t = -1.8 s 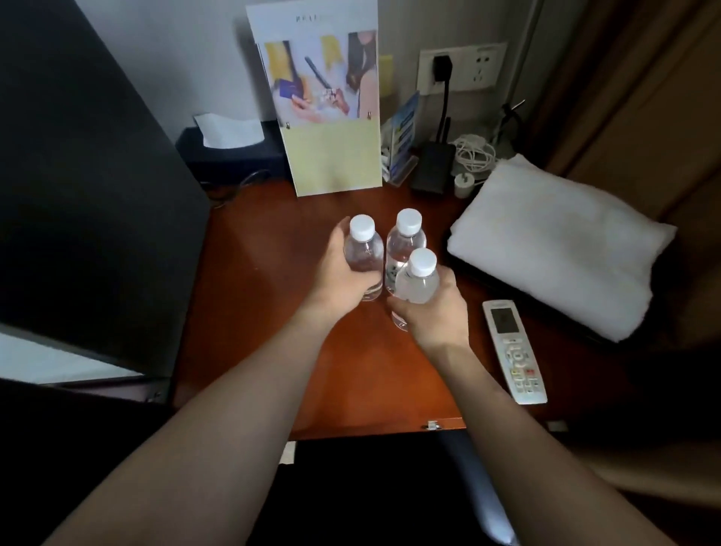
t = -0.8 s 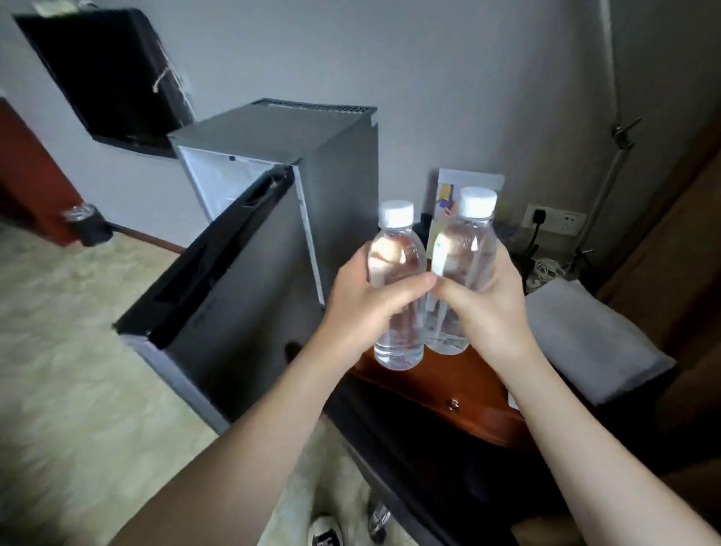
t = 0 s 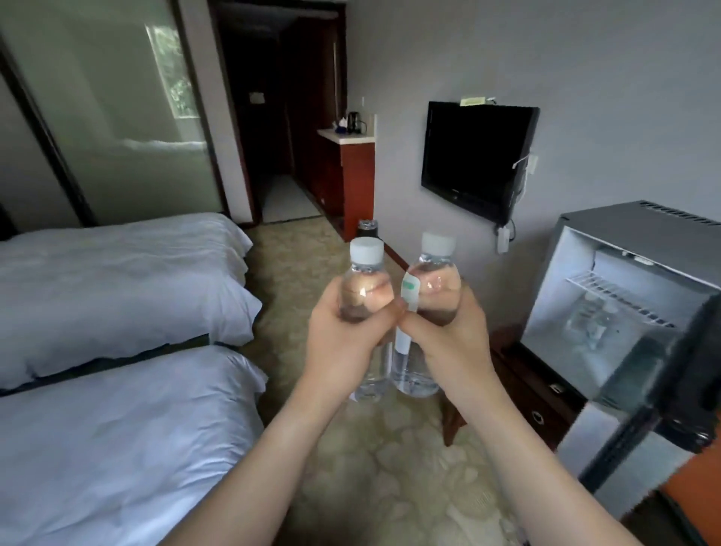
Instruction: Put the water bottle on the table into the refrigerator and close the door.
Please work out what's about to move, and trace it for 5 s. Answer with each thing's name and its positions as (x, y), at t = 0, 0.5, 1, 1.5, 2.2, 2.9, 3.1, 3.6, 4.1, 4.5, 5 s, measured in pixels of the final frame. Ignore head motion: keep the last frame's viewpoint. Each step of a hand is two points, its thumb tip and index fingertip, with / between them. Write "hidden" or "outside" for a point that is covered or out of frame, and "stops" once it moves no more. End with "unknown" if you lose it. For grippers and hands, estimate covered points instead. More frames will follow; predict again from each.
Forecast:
clear water bottle with white cap: (367, 319) (372, 255) (489, 249) (555, 287) (589, 343) (613, 343) (618, 343) (615, 337) (615, 337) (615, 337) hidden
clear water bottle with white cap: (427, 315) (411, 256) (523, 259) (580, 310) (610, 362) (644, 361) (647, 359) (639, 349) (639, 349) (639, 349) hidden
left hand: (401, 303)/(384, 285) (393, 245)/(381, 239) (509, 247)/(501, 240) (570, 295)/(569, 283) (596, 353)/(596, 334) (601, 355)/(596, 350) (604, 357)/(595, 352) (614, 328)/(609, 330) (610, 285)/(615, 282) (594, 370)/(612, 369) outside
right hand: (392, 316)/(414, 283) (385, 252)/(404, 237) (505, 251)/(522, 247) (563, 304)/(583, 307) (593, 353)/(620, 356) (621, 356)/(659, 372) (623, 363)/(657, 373) (614, 333)/(627, 336) (602, 283)/(616, 285) (607, 387)/(628, 387) outside

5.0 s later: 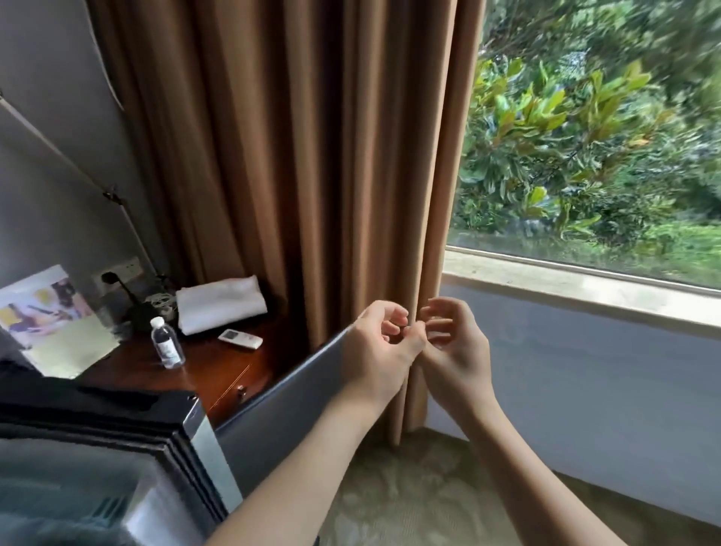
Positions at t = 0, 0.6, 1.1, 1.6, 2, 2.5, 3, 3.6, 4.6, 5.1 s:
clear water bottle with white cap: (167, 343) (167, 343) (167, 343) (167, 343) (164, 340) (195, 356) (228, 300) (234, 393) outside outside
left hand: (419, 323)/(407, 319) (349, 258)/(341, 264) (248, 276)/(237, 282) (175, 313)/(147, 311) (170, 324)/(159, 326) (195, 331)/(186, 336) (227, 270)/(225, 278) (201, 317)/(232, 343) outside outside
right hand: (409, 326)/(424, 307) (343, 266)/(353, 240) (243, 281)/(244, 259) (169, 326)/(176, 308) (163, 342)/(164, 336) (195, 360)/(189, 352) (232, 301)/(220, 293) (272, 398)/(194, 387) outside outside

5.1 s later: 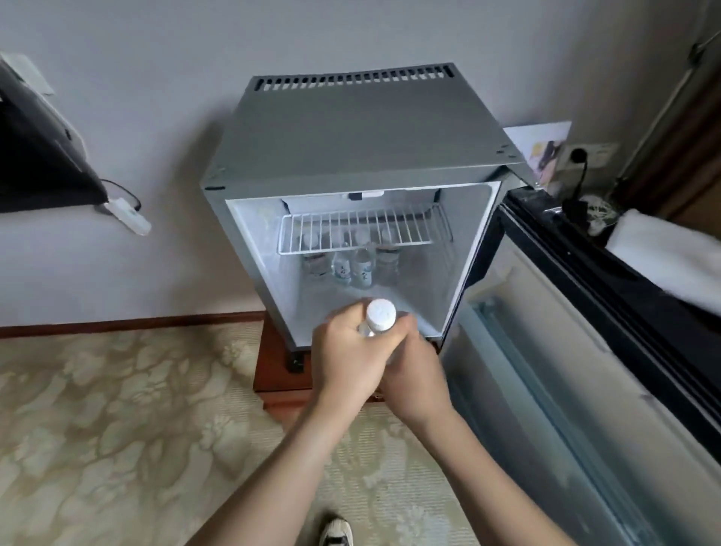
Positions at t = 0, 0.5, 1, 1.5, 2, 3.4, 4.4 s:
clear water bottle with white cap: (377, 334) (392, 288) (407, 280) (409, 253) (404, 260) (404, 260) hidden
mini refrigerator door: (586, 377) (586, 377) (586, 377) (586, 377) (586, 377) (480, 471) (371, 288)
left hand: (410, 318)/(391, 303) (411, 280)/(407, 272) (414, 291)/(403, 279) (413, 274)/(410, 271) (406, 320)/(408, 297) outside (219, 222)/(226, 198)
right hand: (367, 348)/(379, 339) (392, 296)/(397, 290) (405, 290)/(406, 283) (403, 281)/(421, 273) (385, 307)/(419, 276) outside (248, 255)/(252, 214)

